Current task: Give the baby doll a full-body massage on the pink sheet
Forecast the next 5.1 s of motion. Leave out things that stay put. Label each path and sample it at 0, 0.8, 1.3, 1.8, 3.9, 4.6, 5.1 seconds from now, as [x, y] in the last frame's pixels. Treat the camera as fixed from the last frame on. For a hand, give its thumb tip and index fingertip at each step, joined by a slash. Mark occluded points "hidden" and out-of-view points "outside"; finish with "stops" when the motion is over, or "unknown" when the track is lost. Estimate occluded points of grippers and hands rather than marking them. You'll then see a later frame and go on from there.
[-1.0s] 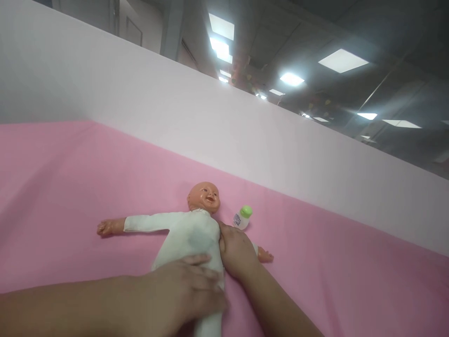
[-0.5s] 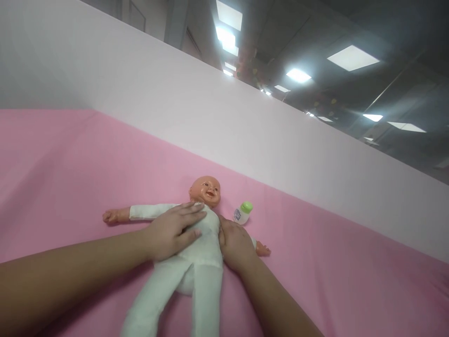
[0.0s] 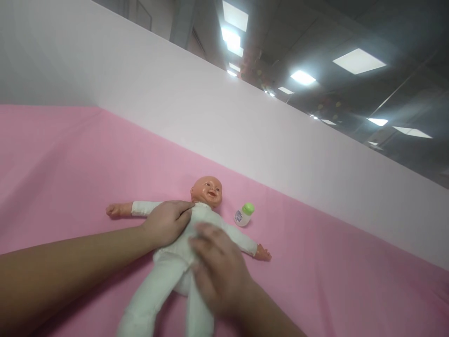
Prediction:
left hand: [192, 211]/[199, 210] [194, 208]/[198, 211] [180, 231]/[180, 212] [150, 206]/[145, 193] [148, 191]/[144, 193] [146, 193]/[148, 188] [150, 185]/[142, 193]
right hand: [197, 268]/[189, 245] [193, 252]/[198, 219] [219, 255]/[231, 234] unknown

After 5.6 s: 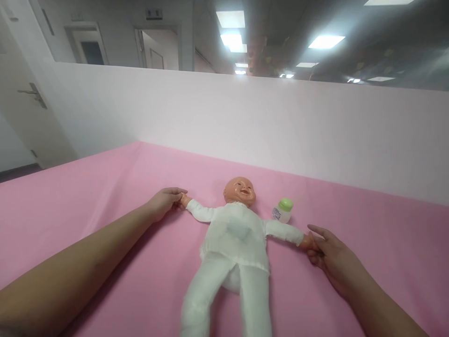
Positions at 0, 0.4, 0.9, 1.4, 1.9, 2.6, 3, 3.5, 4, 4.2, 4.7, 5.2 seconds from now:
left hand: [186, 197]/[188, 195] [189, 197]/[186, 197] [187, 195]/[188, 198] [189, 201]/[189, 198] [188, 195]/[187, 200] [189, 198]/[187, 199] [187, 196]/[187, 199] [187, 200]/[189, 196] [190, 194]/[187, 202] [188, 195]/[187, 200] [200, 206]/[197, 208] [209, 205]/[205, 197]
right hand: [310, 233]/[307, 228] [307, 236]/[306, 238] [310, 231]/[305, 238] [309, 242]/[305, 236] [310, 232]/[310, 246] [307, 243]/[309, 247] [308, 233]/[307, 247] [309, 243]/[301, 234] [305, 234]/[304, 247] [307, 234]/[301, 232] [304, 231]/[300, 229] [293, 237]/[298, 224]

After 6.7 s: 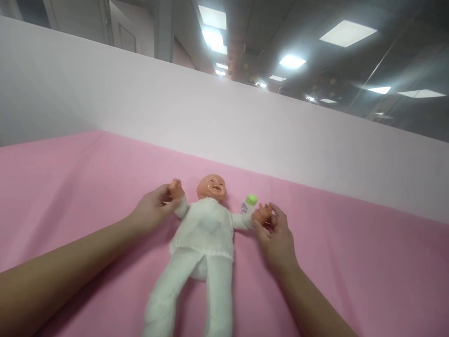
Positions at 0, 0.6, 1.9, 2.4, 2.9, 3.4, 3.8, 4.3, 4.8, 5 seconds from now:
left hand: [182, 201]/[182, 197] [190, 222]/[195, 212] [188, 230]/[202, 227] [174, 198]/[174, 192] [172, 195]/[171, 195] [189, 230]/[201, 218] [186, 211]/[188, 202] [170, 193]/[169, 193] [190, 221]/[196, 211] [187, 229]/[198, 221]
right hand: [254, 222]/[268, 206] [237, 237]/[233, 218] [229, 251]/[218, 238] [268, 215]/[269, 209] [267, 215]/[273, 212] [234, 243]/[225, 229] [246, 223]/[248, 211] [261, 218]/[266, 223] [235, 240]/[231, 229] [235, 243]/[224, 231]

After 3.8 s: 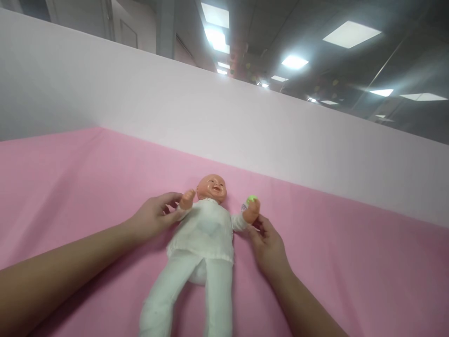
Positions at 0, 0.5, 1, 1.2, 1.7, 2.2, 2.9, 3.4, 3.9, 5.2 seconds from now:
left hand: [185, 211]/[187, 203] [169, 193]/[168, 192] [189, 223]/[195, 212] [185, 231]/[197, 222] [173, 193]/[169, 191] [171, 194]/[167, 191] [187, 231]/[203, 221] [169, 194]/[168, 193] [168, 192]/[166, 191] [160, 186]/[154, 177]
right hand: [247, 225]/[248, 213] [261, 220]/[267, 224] [235, 242]/[231, 231] [234, 245]/[223, 233] [260, 218]/[270, 207] [262, 219]/[276, 212] [233, 246]/[219, 232] [266, 217]/[276, 208] stops

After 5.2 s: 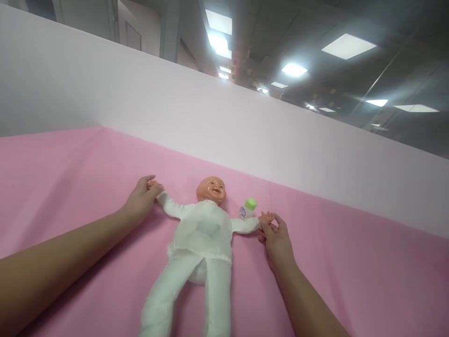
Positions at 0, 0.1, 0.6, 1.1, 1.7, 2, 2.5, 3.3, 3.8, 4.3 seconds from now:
left hand: [162, 186]/[155, 178] [159, 187]/[155, 181] [168, 259]/[197, 237] outside/[238, 327] [188, 230]/[209, 217] [192, 230]/[210, 219] [203, 312]/[229, 304] [189, 228]/[202, 214] [190, 230]/[204, 216] [196, 293]/[221, 285]
right hand: [264, 219]/[273, 214] [265, 220]/[276, 217] [263, 224]/[272, 219] [264, 221]/[279, 218] [234, 226]/[234, 214] [226, 234]/[225, 218] [261, 213]/[261, 213] [239, 226]/[241, 207] [228, 237]/[229, 213] [263, 216]/[270, 215]

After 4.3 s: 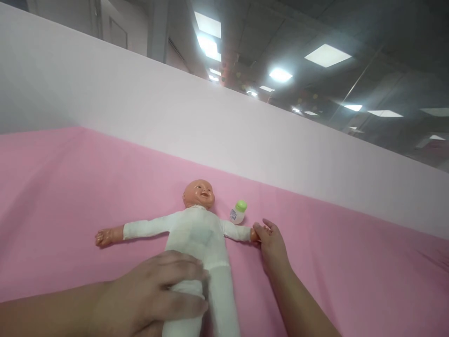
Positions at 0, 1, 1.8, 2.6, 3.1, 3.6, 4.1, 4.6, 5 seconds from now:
left hand: [184, 326]/[211, 314] [187, 236]/[194, 225] [183, 282]/[207, 266] [175, 267]/[199, 254] [180, 252]/[197, 237] outside/[216, 333] [178, 261]/[197, 244] [186, 244]/[194, 230] [185, 324]/[212, 298]
right hand: [256, 223]/[262, 220] [216, 259]/[221, 221] [251, 223]/[256, 220] [243, 225]/[251, 207] [218, 245]/[224, 217] [256, 222]/[259, 219] [249, 225]/[259, 213] [217, 245]/[217, 222] [251, 221]/[256, 212]

